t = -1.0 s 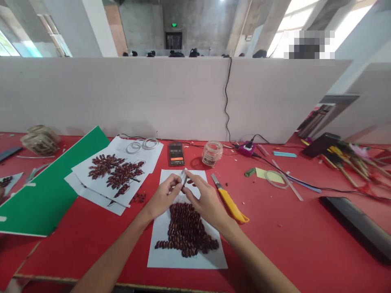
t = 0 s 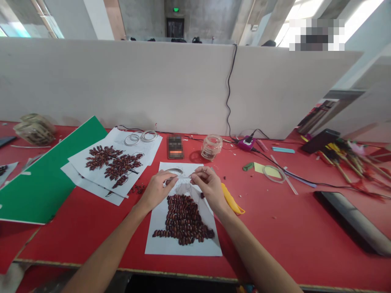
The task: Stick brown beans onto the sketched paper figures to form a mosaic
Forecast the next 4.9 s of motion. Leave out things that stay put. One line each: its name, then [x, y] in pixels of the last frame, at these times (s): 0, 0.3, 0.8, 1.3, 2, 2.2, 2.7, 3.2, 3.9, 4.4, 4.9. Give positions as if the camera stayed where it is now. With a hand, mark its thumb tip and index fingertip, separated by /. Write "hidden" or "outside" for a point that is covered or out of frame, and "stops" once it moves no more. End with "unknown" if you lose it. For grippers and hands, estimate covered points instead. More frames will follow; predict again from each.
thin roll of double-sided tape: [174, 174] [171, 174] [174, 177] [175, 177] [138, 166] stops
left hand: [178, 178]/[180, 179] [176, 177]/[178, 178] [179, 182]/[182, 184] [179, 181]/[181, 187] [176, 179]/[178, 179] [175, 180]/[174, 182] [174, 178]/[174, 182] [173, 180]/[172, 184] [169, 188]/[169, 192] stops
right hand: [192, 174]/[195, 173] [191, 176]/[191, 173] [183, 184]/[181, 182] [184, 182]/[178, 181] [181, 187]/[176, 183] [181, 186]/[176, 182] [187, 181]/[182, 177] [187, 183]/[188, 186] [185, 186]/[185, 189] [186, 189]/[187, 190] [184, 190]/[187, 190]

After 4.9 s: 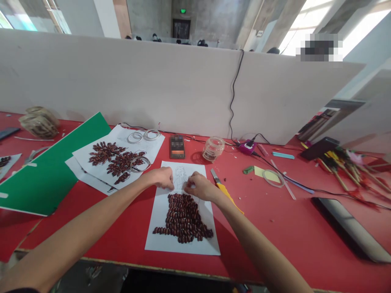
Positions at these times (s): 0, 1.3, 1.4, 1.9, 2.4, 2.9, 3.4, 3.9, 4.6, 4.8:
thin roll of double-sided tape: [141, 164] [141, 164] [141, 164] [141, 164] [141, 164] [141, 164] [143, 164] [175, 170] stops
left hand: [170, 190]/[169, 190] [170, 190]/[169, 190] [170, 190]/[169, 190] [170, 190]/[169, 191] [171, 190]/[165, 189] [168, 192]/[166, 188] [143, 170]/[144, 172] [176, 176]/[179, 176] [180, 171]/[181, 171] [179, 173]/[182, 172]
right hand: [185, 190]/[187, 190] [185, 190]/[189, 190] [185, 190]/[189, 190] [187, 190]/[189, 190] [190, 186]/[192, 189] [187, 190]/[190, 180] [196, 175]/[194, 173] [180, 179]/[177, 168] [193, 169]/[195, 164] [192, 172]/[191, 165]

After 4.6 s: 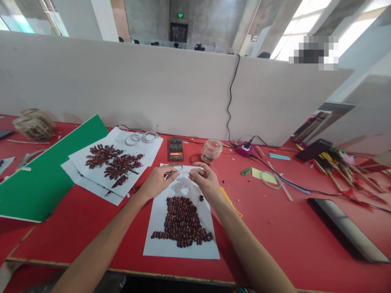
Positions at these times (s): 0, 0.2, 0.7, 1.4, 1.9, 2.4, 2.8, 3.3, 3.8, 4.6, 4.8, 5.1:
thin roll of double-sided tape: [173, 169] [174, 171] [176, 173] [157, 167] [145, 163] stops
short white tape strip: hidden hidden hidden [184, 170] [180, 177] [180, 176] [180, 186] [177, 189] stops
left hand: [178, 173]/[179, 173] [178, 175]/[180, 175] [180, 178]/[182, 180] [165, 169]/[167, 172] [180, 176]/[181, 177] [176, 174]/[176, 177] [176, 184]/[175, 188] [171, 189]/[169, 192] [171, 191]/[169, 192] [172, 193]/[169, 191] [174, 196]/[168, 189] [171, 198]/[166, 190]
right hand: [191, 171]/[193, 166] [190, 175]/[189, 168] [184, 179]/[182, 178] [184, 180]/[181, 181] [185, 186]/[180, 177] [187, 175]/[187, 175] [187, 185]/[186, 187] [183, 188]/[182, 189] [183, 190]/[183, 189] [181, 193]/[183, 192] [182, 191]/[185, 189] [183, 184]/[186, 183]

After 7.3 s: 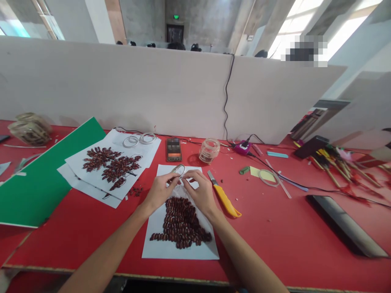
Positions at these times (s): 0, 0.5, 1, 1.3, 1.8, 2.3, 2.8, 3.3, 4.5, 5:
thin roll of double-sided tape: [178, 172] [176, 176] [176, 175] [175, 176] [142, 167] stops
short white tape strip: hidden hidden hidden hidden [180, 170] [184, 177] [186, 188] stops
left hand: [180, 178]/[183, 177] [179, 179]/[182, 179] [179, 180]/[181, 182] [174, 177]/[175, 179] [176, 169]/[177, 167] [180, 175]/[179, 176] [182, 189]/[180, 189] stops
right hand: [185, 178]/[183, 178] [186, 178]/[189, 170] [184, 180]/[182, 180] [182, 182]/[178, 183] [186, 185]/[183, 172] [194, 180]/[192, 164] [196, 181]/[194, 172] [195, 181]/[193, 173] stops

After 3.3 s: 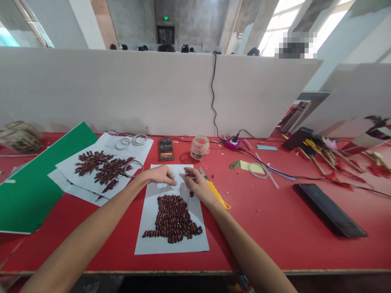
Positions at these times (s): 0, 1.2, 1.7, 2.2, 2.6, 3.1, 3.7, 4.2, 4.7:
thin roll of double-sided tape: [134, 168] [134, 168] [134, 168] [134, 168] [134, 168] [134, 168] [132, 166] [166, 171] [166, 172]
left hand: [176, 186]/[172, 186] [175, 187]/[173, 186] [176, 187]/[174, 185] [175, 188]/[173, 184] [173, 179]/[169, 178] [174, 182]/[168, 178] [148, 174]/[151, 171] [167, 174]/[167, 175] [172, 181]/[175, 181]
right hand: [186, 178]/[184, 171] [185, 177]/[183, 171] [186, 178]/[182, 173] [184, 190]/[173, 193] [186, 189]/[174, 190] [187, 189]/[174, 189] [188, 189]/[176, 187] [175, 179]/[172, 166] [174, 182]/[168, 177]

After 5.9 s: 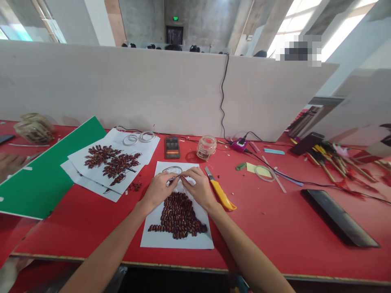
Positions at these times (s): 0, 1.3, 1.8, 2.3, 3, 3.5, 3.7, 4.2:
thin roll of double-sided tape: [172, 172] [131, 164] stops
short white tape strip: hidden [178, 172] [180, 175] [186, 180] stops
left hand: [179, 178]/[182, 177] [178, 171]/[179, 173] [179, 174]/[177, 175] [185, 181]/[183, 181] stops
right hand: [183, 177]/[178, 176] [184, 186]/[179, 173] [196, 173]/[198, 164] [195, 174]/[196, 167] [196, 174]/[195, 168] [196, 185]/[185, 186] [196, 185]/[184, 186] [194, 187]/[181, 189]

